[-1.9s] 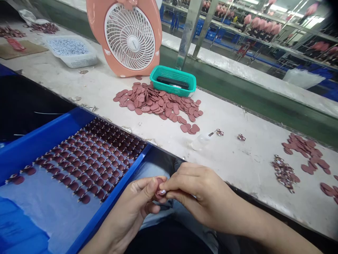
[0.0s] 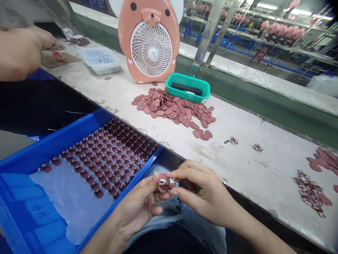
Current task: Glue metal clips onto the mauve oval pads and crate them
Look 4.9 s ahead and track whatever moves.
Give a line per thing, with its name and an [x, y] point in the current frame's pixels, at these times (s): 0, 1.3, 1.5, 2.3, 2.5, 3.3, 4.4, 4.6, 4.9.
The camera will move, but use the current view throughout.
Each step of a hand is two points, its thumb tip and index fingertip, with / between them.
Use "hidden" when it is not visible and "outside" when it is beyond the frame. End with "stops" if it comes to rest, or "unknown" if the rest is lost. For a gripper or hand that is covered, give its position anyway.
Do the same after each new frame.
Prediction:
mauve oval pad with metal clip: [165, 183] [163, 180] [163, 181] [164, 182] [164, 182] [164, 179] [141, 165] [129, 166] [95, 195]
left hand: [161, 174]/[166, 181] [161, 172]/[169, 181] [162, 172]/[168, 180] [163, 174]/[165, 179] [163, 173]/[166, 179] [161, 170]/[165, 179] [157, 173]/[150, 176] [136, 172]/[132, 174] [100, 196]/[98, 197]
right hand: [172, 191]/[165, 179] [169, 196]/[162, 177] [169, 188]/[162, 180] [167, 189]/[161, 184] [166, 189]/[162, 183] [172, 188]/[166, 174] [156, 176]/[150, 168] [153, 190]/[147, 182] [174, 188]/[165, 183]

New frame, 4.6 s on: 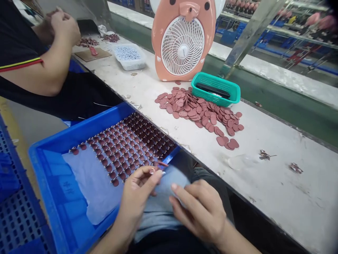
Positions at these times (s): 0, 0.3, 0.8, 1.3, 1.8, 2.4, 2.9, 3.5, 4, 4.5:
mauve oval pad with metal clip: [158, 167] [114, 184] [113, 189] hidden hidden [142, 188] stops
clear glue bottle: [241, 162] [241, 162] [241, 162] [241, 162] [263, 179] [221, 183] [298, 240] [268, 241] [266, 239] [262, 239]
mauve oval pad: hidden hidden hidden hidden hidden [204, 187] [191, 183] [195, 190] stops
left hand: [159, 171]/[153, 172] [117, 185]/[115, 186] [117, 187]/[118, 189] [169, 161]/[170, 153] [209, 166]/[215, 167] [208, 192]/[206, 184] [194, 183]/[190, 174] [202, 194]/[194, 181] [199, 193]/[191, 180] [201, 196]/[192, 181]
right hand: [177, 194]/[173, 186] [196, 195]/[190, 189] [201, 195]/[196, 187] [241, 169]/[269, 159] [253, 177]/[248, 169] [218, 184]/[214, 170] [288, 240]/[263, 203] outside/[248, 209] outside/[248, 208] [264, 244]/[247, 210]

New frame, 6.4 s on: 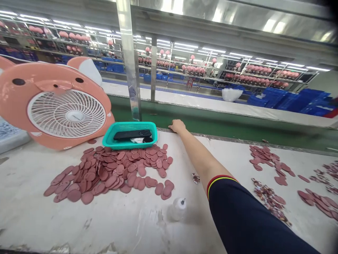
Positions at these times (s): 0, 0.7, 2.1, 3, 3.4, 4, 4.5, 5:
metal clip: [171, 128] outside hidden hidden hidden hidden hidden hidden
right hand: [168, 124]/[171, 122] outside unknown

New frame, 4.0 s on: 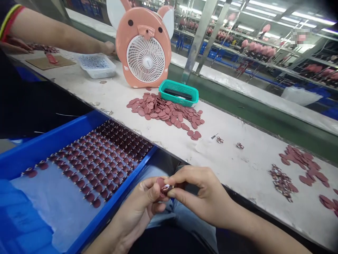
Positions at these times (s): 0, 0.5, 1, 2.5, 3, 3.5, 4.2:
mauve oval pad: [161, 185] [153, 183] [152, 173] [94, 218] hidden hidden hidden
metal clip: [166, 188] [157, 185] [156, 178] [100, 216] hidden hidden hidden
metal clip: [240, 146] [240, 146] [240, 146] [240, 146] [240, 146] [240, 146] [223, 142]
left hand: [161, 183]/[166, 185] [144, 181]/[155, 180] [137, 169]/[154, 168] [96, 212]/[100, 213] [140, 155]/[140, 146] [159, 123]/[156, 114] [195, 125]/[196, 113]
right hand: [170, 192]/[164, 187] [161, 186]/[155, 175] [154, 176]/[149, 169] [165, 180]/[160, 176] [253, 134]/[249, 133] [238, 108]/[241, 107] [222, 133]/[218, 134]

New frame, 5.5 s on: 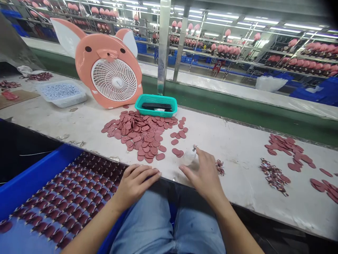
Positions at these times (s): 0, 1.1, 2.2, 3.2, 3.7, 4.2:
clear glue bottle: [189, 159] [168, 203] hidden hidden [193, 229] [194, 225]
mauve oval pad: hidden [148, 207] [140, 213] stops
left hand: [152, 179]/[161, 176] [155, 212]/[147, 199] [139, 217]/[141, 201] [138, 217]/[140, 202] stops
right hand: [183, 165]/[191, 150] [161, 194]/[164, 190] unknown

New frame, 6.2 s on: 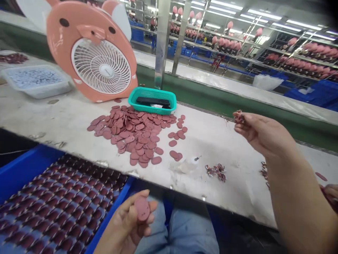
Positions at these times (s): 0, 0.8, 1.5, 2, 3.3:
mauve oval pad: [142, 208] outside outside outside outside
metal clip: [239, 118] outside outside outside outside
left hand: [144, 209]/[146, 196] outside outside outside outside
right hand: [241, 116]/[233, 120] outside outside outside outside

